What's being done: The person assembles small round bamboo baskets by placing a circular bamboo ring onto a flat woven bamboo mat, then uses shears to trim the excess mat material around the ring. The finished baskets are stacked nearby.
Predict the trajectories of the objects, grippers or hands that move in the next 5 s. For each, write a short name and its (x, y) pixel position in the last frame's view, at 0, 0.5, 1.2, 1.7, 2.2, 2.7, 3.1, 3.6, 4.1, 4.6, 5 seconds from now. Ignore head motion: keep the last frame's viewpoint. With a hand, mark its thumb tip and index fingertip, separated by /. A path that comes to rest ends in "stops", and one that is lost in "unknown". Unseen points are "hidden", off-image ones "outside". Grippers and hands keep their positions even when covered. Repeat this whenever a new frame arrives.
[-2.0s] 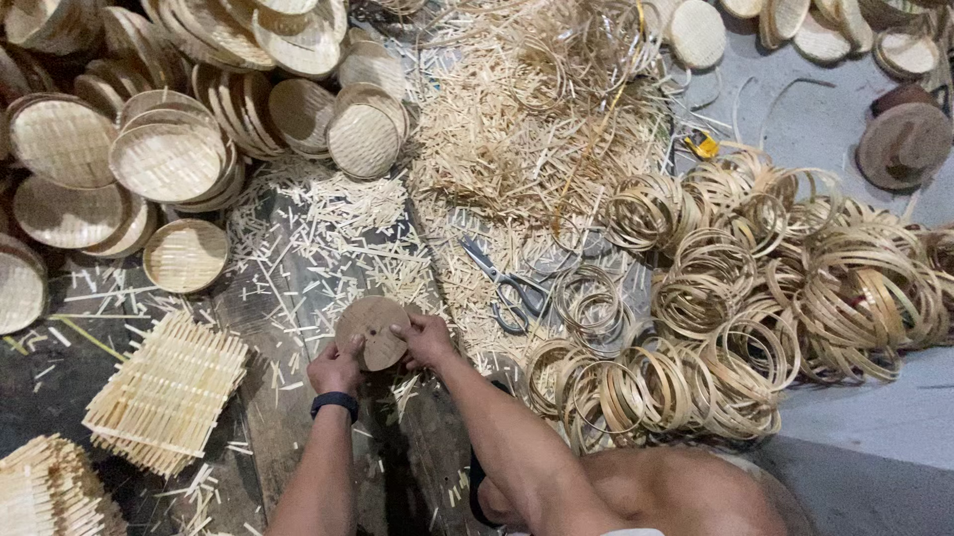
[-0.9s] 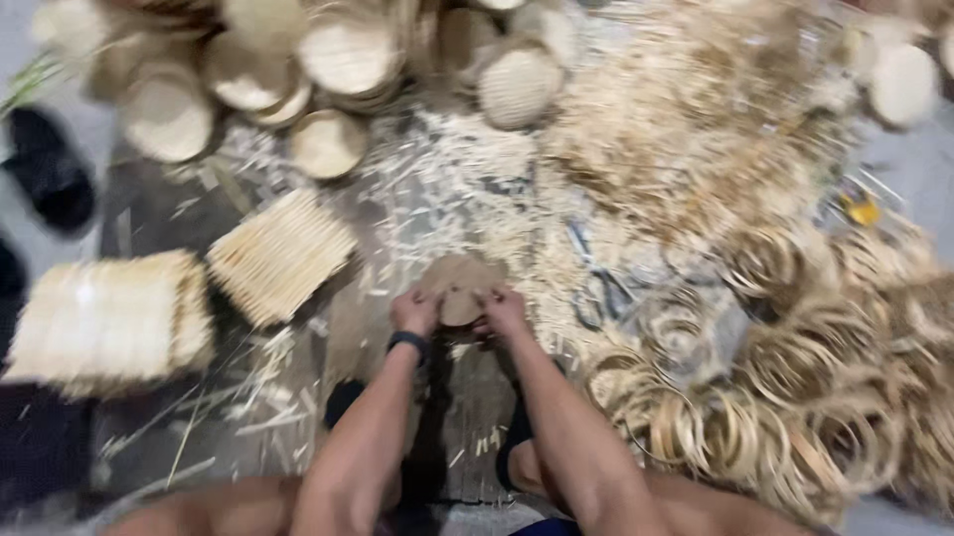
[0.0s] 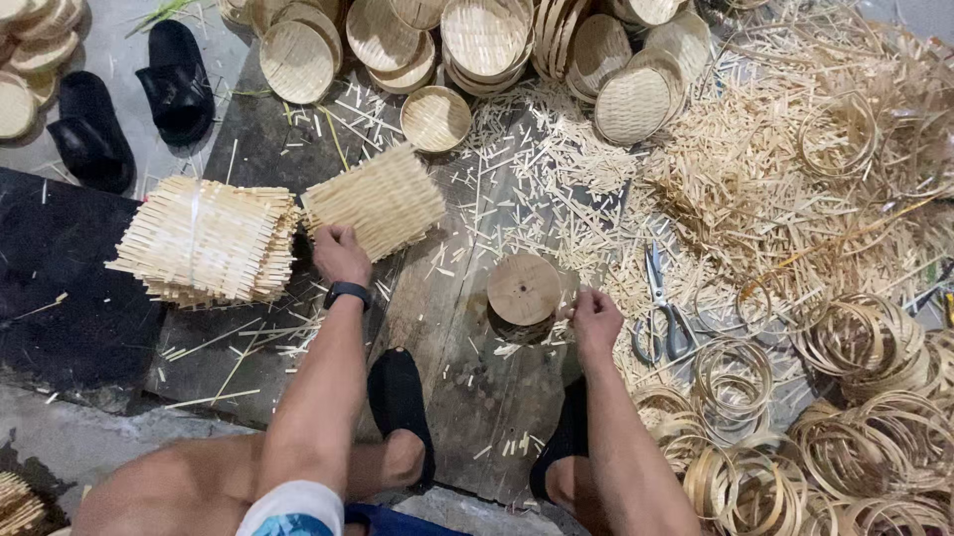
woven bamboo mat: (376, 203) (528, 276) (524, 273) (522, 281) (521, 279) (523, 275) (524, 274) (528, 274) (526, 285) stops
thin bamboo ring: hidden hidden hidden hidden hidden hidden hidden (760, 364) (760, 370) (763, 393) (754, 392)
left hand: (353, 228)/(345, 233) (485, 267)/(469, 246) (493, 284)/(487, 275) (491, 285)/(482, 280) (489, 282)/(483, 278) (484, 292)/(471, 295) (510, 316)/(509, 315) (516, 316)/(518, 309) (554, 342)/(553, 349) (589, 356)/(586, 358) (590, 351)/(588, 353)
right hand: (582, 291)/(579, 295) (575, 269)/(573, 271) (564, 274)/(570, 267) (558, 287)/(570, 270) (556, 286)/(571, 280) (560, 283)/(574, 280) (560, 283)/(574, 279) (564, 285)/(577, 281) (740, 361)/(733, 363) (706, 403)/(739, 382) (733, 420)/(724, 417)

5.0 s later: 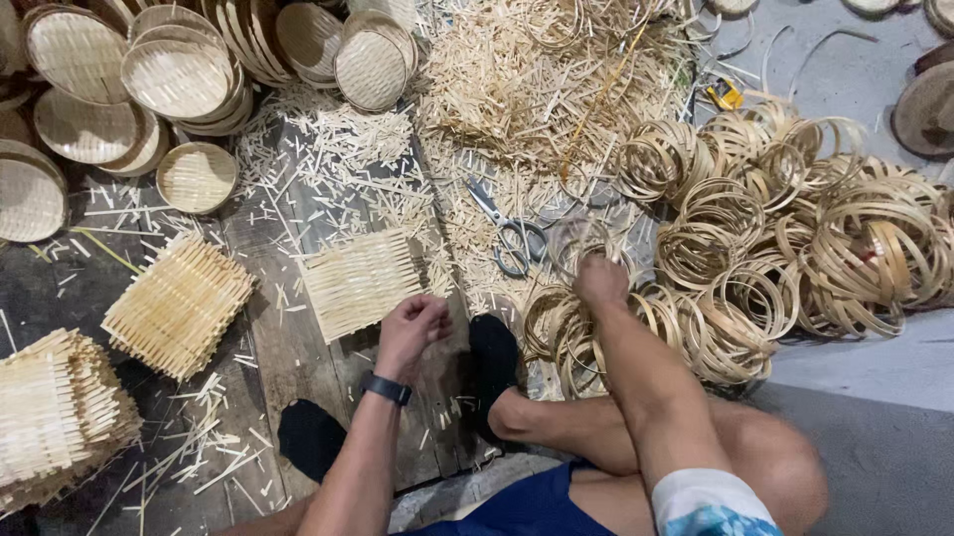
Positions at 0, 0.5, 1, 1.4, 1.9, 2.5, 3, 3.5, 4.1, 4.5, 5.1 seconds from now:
thin bamboo ring: (584, 250) (434, 288) (428, 325) (439, 332) (367, 305) hidden hidden hidden hidden hidden hidden
thin bamboo ring: hidden hidden hidden hidden hidden hidden (597, 178) (520, 122) (426, 306) (406, 286) (403, 273)
left hand: (438, 302)/(440, 304) (394, 244)/(408, 239) (376, 223)/(393, 276) (359, 234)/(385, 283) (263, 236)/(302, 267) (233, 258)/(284, 269) (257, 240)/(282, 236) (362, 168)/(383, 184) (345, 207)/(372, 264) (336, 208)/(370, 244) (351, 226)/(340, 254)
right hand: (590, 280)/(583, 282) (419, 283)/(426, 251) (400, 287)/(397, 272) (390, 287)/(394, 276) (372, 312)/(380, 269) (405, 289)/(394, 263) (596, 191)/(615, 194) (514, 98)/(502, 111) (371, 265)/(388, 247) (378, 241)/(385, 224) (420, 209)/(445, 237)

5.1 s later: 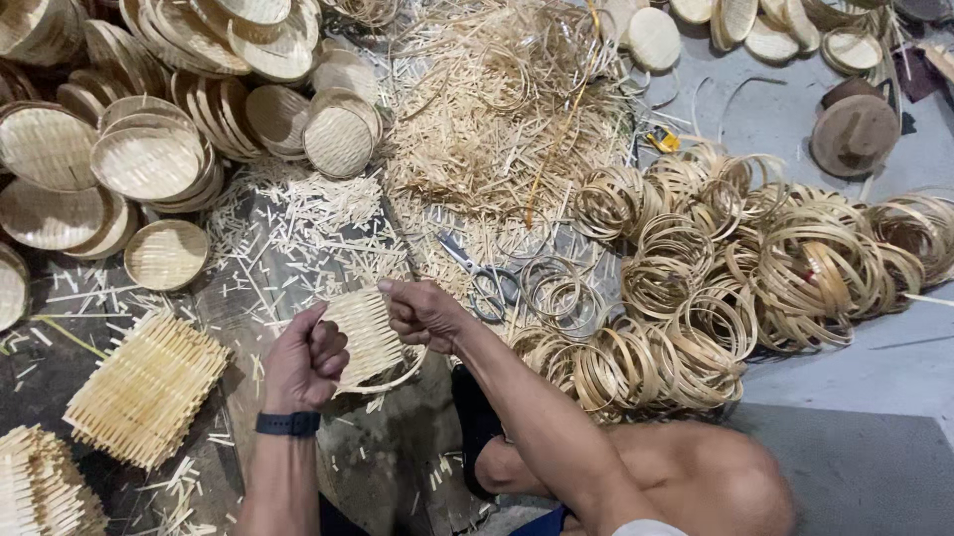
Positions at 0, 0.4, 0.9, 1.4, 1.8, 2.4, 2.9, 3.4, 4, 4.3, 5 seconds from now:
woven bamboo mat: (358, 337) (358, 337) (358, 337) (358, 337) (358, 337) (358, 337) (358, 337) (369, 330) (367, 330) (370, 332) (381, 332)
thin bamboo ring: (373, 345) (354, 336) (339, 336) (342, 338) (345, 337) (350, 339) (349, 343) (371, 335) (368, 334) (370, 336) (381, 334)
left hand: (318, 304)/(309, 333) (288, 308)/(302, 327) (296, 346)/(291, 344) (308, 352)/(298, 353) (313, 352)/(302, 354) (313, 356)/(303, 354) (314, 358)/(303, 355) (347, 302)/(345, 297) (344, 302)/(341, 296) (345, 303)/(344, 302) (361, 297)/(358, 301)
right hand: (385, 282)/(412, 307) (389, 287)/(381, 304) (371, 316)/(373, 309) (371, 315)/(375, 309) (371, 317)/(374, 310) (377, 319)/(381, 314) (377, 327)/(381, 317) (375, 370)/(377, 384) (373, 369)/(376, 382) (378, 376)/(382, 390) (396, 298)/(410, 307)

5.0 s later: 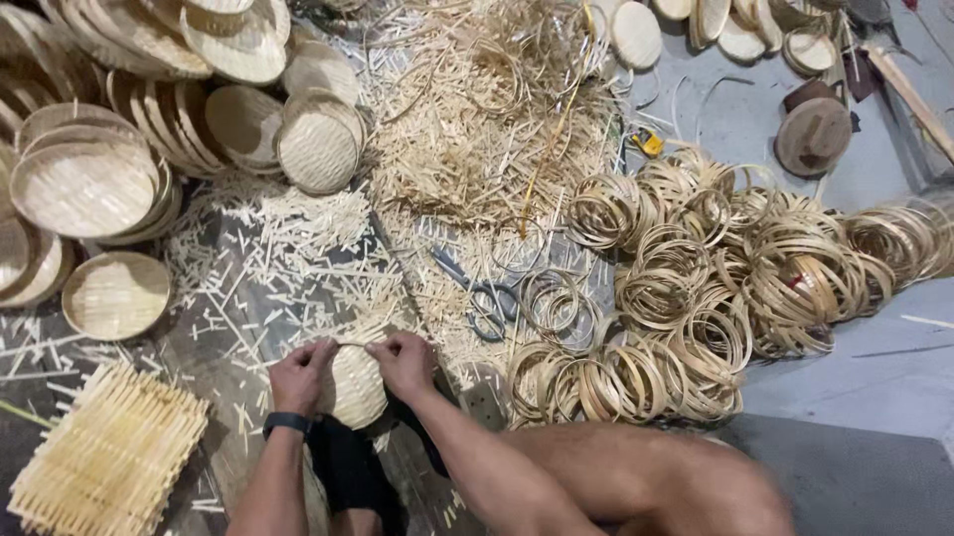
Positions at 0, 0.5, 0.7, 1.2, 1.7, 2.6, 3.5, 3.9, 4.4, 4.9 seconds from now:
round wooden mold block: hidden hidden hidden hidden hidden (324, 407) (353, 355) (365, 374) stops
woven bamboo mat: (353, 384) (360, 374) (360, 376) (348, 386) (334, 404) (328, 402) (352, 350) (358, 369) stops
thin bamboo ring: (353, 384) (359, 374) (360, 376) (348, 386) (334, 404) (326, 407) (353, 353) (358, 375) stops
metal shears with gray handles: (475, 290) (475, 290) (475, 290) (475, 290) (475, 290) (438, 316) (478, 336) (430, 352) (424, 346) (418, 347)
left hand: (329, 343)/(325, 346) (338, 337)/(335, 343) (337, 340)/(335, 348) (320, 350)/(315, 349) (302, 382)/(293, 382) (353, 424)/(310, 396) (354, 392)/(357, 348) (395, 387)/(354, 358) (389, 387)/(364, 357) (380, 389)/(352, 354)
right hand: (369, 346)/(384, 354) (377, 338)/(391, 352) (374, 342)/(386, 355) (427, 291)/(437, 299) (514, 370)/(515, 348) (473, 347)/(477, 342) (470, 369)/(476, 351) (431, 365)/(451, 333) (439, 346)/(446, 327) (435, 353)/(441, 328)

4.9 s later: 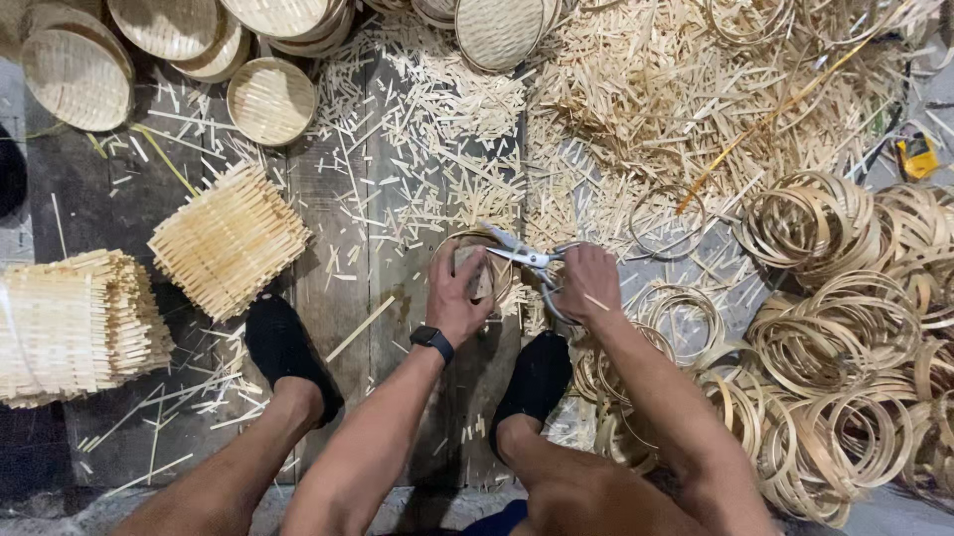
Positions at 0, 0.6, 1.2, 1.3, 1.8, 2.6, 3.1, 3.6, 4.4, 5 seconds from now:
round wooden mold block: (475, 274) (474, 273) (468, 273) (472, 271) (475, 276) (476, 280) (481, 286) (475, 293) (466, 291) (490, 302)
woven bamboo mat: (474, 268) (471, 270) (463, 270) (468, 267) (472, 271) (470, 274) (475, 281) (469, 286) (465, 285) (491, 295)
thin bamboo ring: (474, 270) (471, 273) (463, 273) (468, 270) (472, 274) (470, 276) (475, 282) (469, 286) (465, 285) (491, 295)
metal shears with gray handles: (538, 261) (543, 267) (543, 268) (537, 264) (531, 263) (541, 266) (544, 262) (535, 263) (597, 242) (604, 233)
left hand: (487, 293)/(478, 248) (474, 291)/(458, 248) (487, 298)/(465, 254) (491, 293)/(471, 249) (489, 304)/(493, 262) (484, 307)/(477, 254) (478, 318)/(495, 267) (470, 319)/(494, 279) (451, 259)/(437, 244) (484, 261)/(478, 256)
right hand: (554, 282)/(573, 260) (558, 282)/(575, 267) (553, 287)/(575, 267) (548, 287)/(569, 264) (550, 287)/(566, 267) (558, 281)/(573, 268) (560, 285)/(579, 265) (551, 281)/(568, 257) (590, 278)/(617, 253) (508, 275)/(513, 270)

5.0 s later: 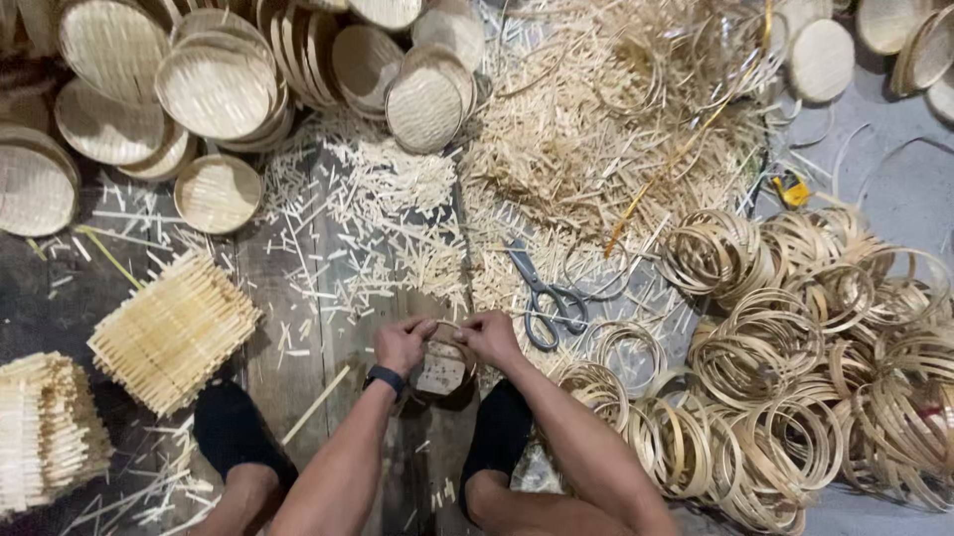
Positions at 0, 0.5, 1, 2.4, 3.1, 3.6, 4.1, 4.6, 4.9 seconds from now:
round wooden mold block: (443, 366) (442, 352) (431, 346) (438, 353) (441, 368) (403, 347) (401, 340) stops
woven bamboo mat: (443, 359) (445, 359) (439, 355) (427, 355) (169, 109) stops
thin bamboo ring: (443, 359) (445, 359) (439, 355) (427, 355) (169, 109) stops
woven bamboo mat: (174, 331) (174, 331) (174, 331) (174, 331) (174, 331) (174, 331) (174, 331) (149, 324) (153, 326)
left hand: (431, 327)/(425, 324) (404, 363)/(414, 359) (407, 370)/(415, 361) (416, 338)/(419, 339) (258, 244)/(297, 258) (344, 332)/(338, 323) (167, 345)/(164, 331) (203, 380)/(161, 356) (199, 385)/(162, 360)
right hand: (455, 336)/(460, 331) (478, 336)/(476, 341) (474, 347)/(471, 352) (427, 383)/(452, 345) (451, 361)/(446, 355) (426, 344)/(424, 349) (438, 348)/(431, 360) (445, 349)/(437, 363) (446, 350)/(440, 365)

